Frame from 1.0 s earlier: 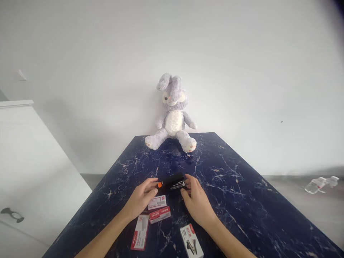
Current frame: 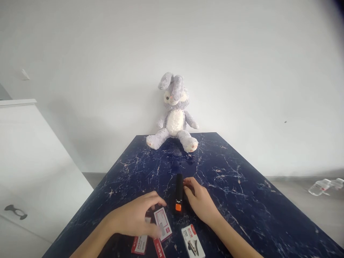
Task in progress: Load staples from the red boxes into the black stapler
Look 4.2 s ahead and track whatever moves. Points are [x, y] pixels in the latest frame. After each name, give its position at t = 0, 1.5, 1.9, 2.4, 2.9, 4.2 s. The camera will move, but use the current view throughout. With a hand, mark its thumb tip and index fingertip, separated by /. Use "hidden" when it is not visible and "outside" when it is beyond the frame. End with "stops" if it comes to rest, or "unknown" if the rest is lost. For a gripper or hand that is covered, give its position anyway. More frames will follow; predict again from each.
red and white staple box with outlined label: [163, 223] [168, 206] [167, 205] [166, 206] [165, 206] hidden
red and white staple box: [159, 247] hidden hidden hidden [165, 219] hidden
red and white staple box: [140, 242] [140, 242] [140, 242] [140, 242] [146, 226] [167, 208]
left hand: [160, 235]/[168, 208] [170, 226]/[172, 188] [171, 220]/[170, 184] [172, 224]/[167, 182] [139, 238]/[152, 194] [168, 230]/[165, 180]
right hand: [187, 186]/[182, 183] [187, 195]/[178, 189] [187, 198]/[177, 192] [185, 202]/[178, 197] [186, 203]/[178, 197] [187, 201]/[184, 197]

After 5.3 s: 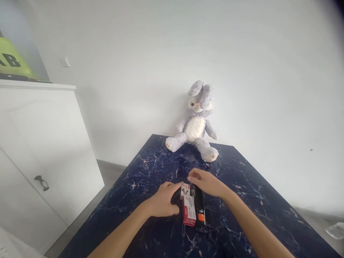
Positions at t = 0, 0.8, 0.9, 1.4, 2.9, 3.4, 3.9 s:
black stapler with orange button: [199, 204] [222, 196] [234, 197] [268, 185] [279, 185] [279, 185] [268, 189]
red and white staple box: [189, 210] [212, 209] [226, 209] [259, 192] [255, 192] stops
white box with staple remover picture: [188, 192] [209, 193] [222, 195] [255, 182] stops
left hand: [177, 213]/[183, 183] [214, 222]/[209, 188] [228, 220]/[222, 188] [263, 203]/[254, 184] [211, 192]/[203, 199] [213, 196]/[204, 204] [215, 196]/[206, 204]
right hand: [189, 178]/[188, 178] [222, 200]/[217, 193] [235, 197]/[229, 192] [270, 185]/[263, 181] [251, 210]/[246, 201] [271, 204]/[265, 198] [280, 199]/[284, 197]

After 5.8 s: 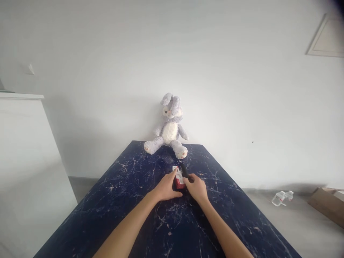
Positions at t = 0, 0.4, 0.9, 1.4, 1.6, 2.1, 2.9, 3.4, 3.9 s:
black stapler with orange button: [184, 172] [153, 177] [135, 180] [133, 180] [133, 180] [129, 182] [133, 183] [135, 187] [137, 189]
red and white staple box: [180, 183] [145, 188] [129, 185] [128, 184] [128, 185] [128, 184] [127, 182] stops
white box with staple remover picture: [178, 174] [145, 178] [131, 177] [130, 176] [130, 175] [131, 173] [133, 172] stops
left hand: [181, 195]/[177, 168] [144, 193]/[148, 171] [130, 193]/[135, 173] [127, 190]/[132, 171] [128, 181]/[130, 174] [128, 178]/[130, 178] [126, 178]/[127, 173] [128, 182]/[129, 172] [128, 185]/[129, 172]
right hand: [186, 178]/[186, 177] [151, 184]/[154, 183] [138, 191]/[138, 178] [137, 194]/[136, 179] [137, 194]/[137, 182] [134, 198]/[132, 191] [144, 183]/[143, 180] [148, 188]/[147, 187] [149, 188]/[146, 185]

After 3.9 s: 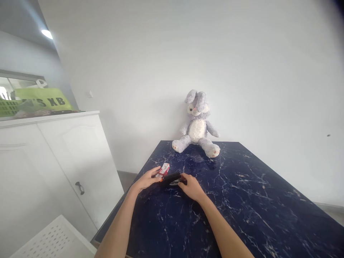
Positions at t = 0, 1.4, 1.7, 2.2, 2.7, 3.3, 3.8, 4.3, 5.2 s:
black stapler with orange button: [171, 179] [179, 179] [179, 179] [179, 179] [179, 179] [179, 179] [179, 179] [172, 179] [176, 179]
red and white staple box: [162, 174] [173, 170] [175, 171] [177, 176] [177, 177] [180, 176] [161, 175] [161, 174] hidden
left hand: [162, 178]/[162, 166] [169, 173]/[171, 165] [172, 175]/[173, 169] [175, 177]/[175, 175] [174, 178]/[174, 175] [177, 178]/[178, 171] [154, 172]/[155, 171] [161, 173]/[165, 171] unknown
right hand: [181, 182]/[178, 179] [192, 172]/[191, 170] [191, 170]/[191, 166] [189, 171]/[188, 167] [187, 171]/[184, 168] [187, 173]/[183, 168] [199, 178]/[198, 173] [182, 187]/[184, 172] [183, 186]/[186, 184]

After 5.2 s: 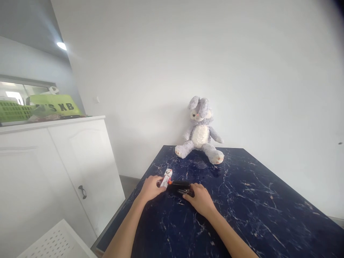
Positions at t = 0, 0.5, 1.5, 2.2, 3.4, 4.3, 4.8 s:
black stapler with orange button: [180, 187] [191, 186] [212, 190] [202, 188] stops
white box with staple remover picture: [168, 173] [170, 174] outside [215, 206] [214, 206] [217, 222] [218, 223]
right hand: [187, 194]/[189, 192] [194, 192]/[198, 191] [217, 194]/[214, 188] [215, 199]/[216, 200] [213, 195]/[216, 203] [212, 209]/[215, 216] [216, 194]/[217, 191]

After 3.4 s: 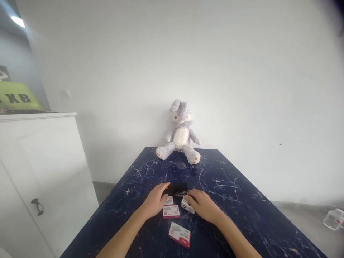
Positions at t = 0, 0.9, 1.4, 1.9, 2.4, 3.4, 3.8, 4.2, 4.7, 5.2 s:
red and white staple box: [169, 201] [165, 200] [165, 200] [165, 200] [165, 200] [177, 195] [172, 190] [168, 187] [168, 188] [171, 192]
white box with staple remover picture: [188, 205] [189, 221] stops
left hand: [167, 194]/[171, 183] [163, 208]/[165, 197] [163, 200]/[164, 192] [163, 189]/[170, 187] [163, 192]/[166, 188] [170, 194]/[174, 188] [168, 189]/[169, 187] [163, 183]/[165, 181] [163, 184]/[165, 182] [167, 187]/[168, 186]
right hand: [187, 194]/[190, 202] [185, 209]/[188, 215] [191, 193]/[191, 191] [189, 194]/[188, 194] [195, 195]/[193, 195] [179, 201]/[176, 192] [185, 190]/[182, 186] [185, 190]/[183, 188] [188, 189]/[185, 188] [184, 195]/[181, 195]

